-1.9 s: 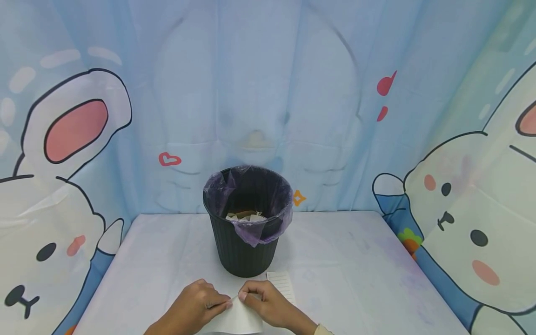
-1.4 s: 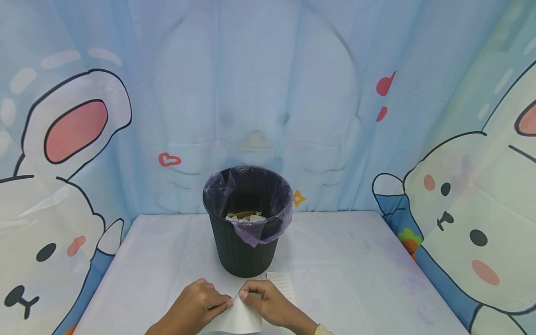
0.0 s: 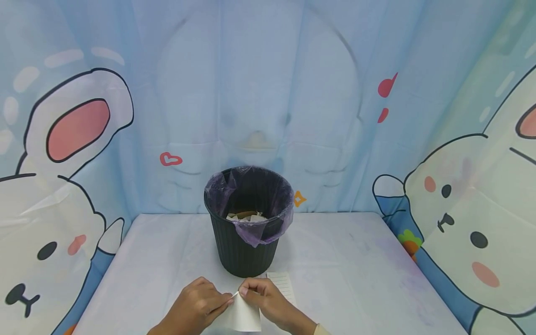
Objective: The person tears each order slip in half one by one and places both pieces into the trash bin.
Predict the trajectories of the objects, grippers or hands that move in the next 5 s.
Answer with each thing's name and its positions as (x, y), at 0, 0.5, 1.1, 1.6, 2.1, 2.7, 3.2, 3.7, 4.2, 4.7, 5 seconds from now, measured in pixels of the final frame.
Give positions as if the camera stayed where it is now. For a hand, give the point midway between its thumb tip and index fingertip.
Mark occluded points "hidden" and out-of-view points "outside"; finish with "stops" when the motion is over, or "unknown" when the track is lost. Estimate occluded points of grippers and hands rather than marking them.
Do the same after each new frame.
white paper order slip: (240, 316) (241, 315) (243, 310) (243, 313) (244, 310) (243, 309) (244, 309) (245, 308) stops

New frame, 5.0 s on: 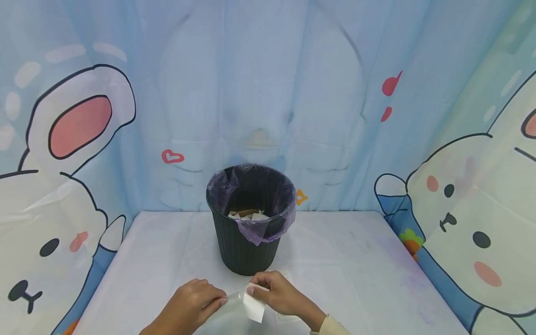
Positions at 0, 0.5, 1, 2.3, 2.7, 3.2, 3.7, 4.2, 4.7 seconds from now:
white paper order slip: (250, 304) (250, 304) (251, 301) (252, 298) (253, 296) stops

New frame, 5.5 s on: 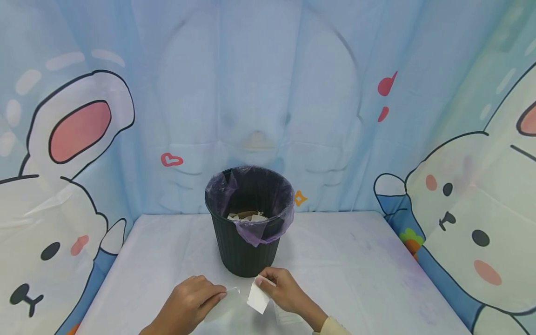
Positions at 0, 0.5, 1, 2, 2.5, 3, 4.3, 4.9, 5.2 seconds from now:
white paper order slip: (258, 298) (258, 297) (263, 259) (261, 193) (238, 202) (250, 217) stops
white lined order slip: (287, 317) (287, 317) (287, 317) (287, 317) (287, 317) (287, 317) (283, 298) (276, 307) (273, 310)
left hand: (243, 291) (242, 287) (235, 232) (245, 185) (249, 186) (239, 196) (218, 281) (224, 290) (230, 292)
right hand: (271, 279) (271, 278) (276, 243) (277, 181) (276, 183) (293, 190) (291, 273) (300, 279) (297, 282)

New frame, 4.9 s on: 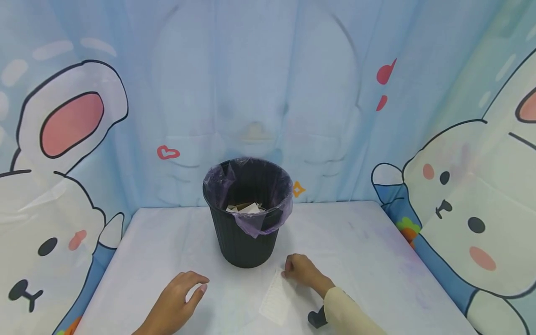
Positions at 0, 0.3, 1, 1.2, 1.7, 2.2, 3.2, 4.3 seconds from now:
white lined order slip: (277, 298) (274, 300) (246, 288) (242, 290) (238, 293) (234, 293) (234, 306) (236, 310)
left hand: (225, 282) (231, 284) (248, 284) (251, 285) (247, 284) (244, 280) (249, 288) (250, 293)
right hand: (299, 270) (297, 272) (275, 274) (274, 273) (275, 274) (273, 267) (259, 287) (259, 288)

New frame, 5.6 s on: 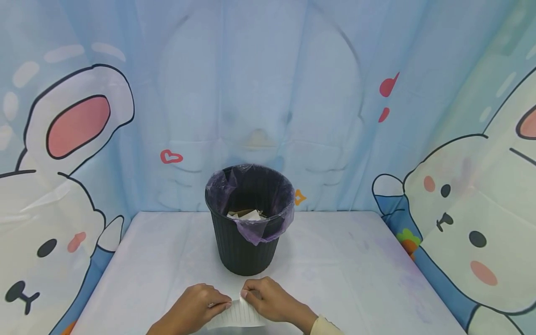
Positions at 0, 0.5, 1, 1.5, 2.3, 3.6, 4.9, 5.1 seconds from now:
white lined order slip: (236, 315) (238, 312) (238, 312) (240, 310) (240, 310) (246, 308) stops

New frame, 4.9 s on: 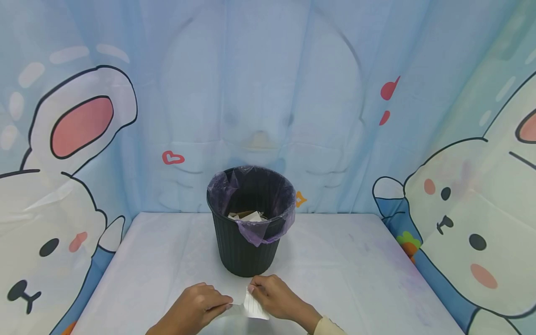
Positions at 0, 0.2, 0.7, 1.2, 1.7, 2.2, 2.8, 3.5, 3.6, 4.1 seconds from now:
white lined order slip: (250, 308) (250, 308) (251, 307) (252, 306) (254, 305) (255, 304) (257, 303) (264, 302) (265, 300) (268, 259)
left hand: (248, 301) (249, 301) (248, 301) (248, 302) (247, 301) (249, 302) (249, 301) (247, 294) (246, 289) (237, 235)
right hand: (264, 288) (264, 288) (265, 287) (266, 286) (267, 285) (268, 284) (269, 283) (276, 281) (277, 279) (283, 245)

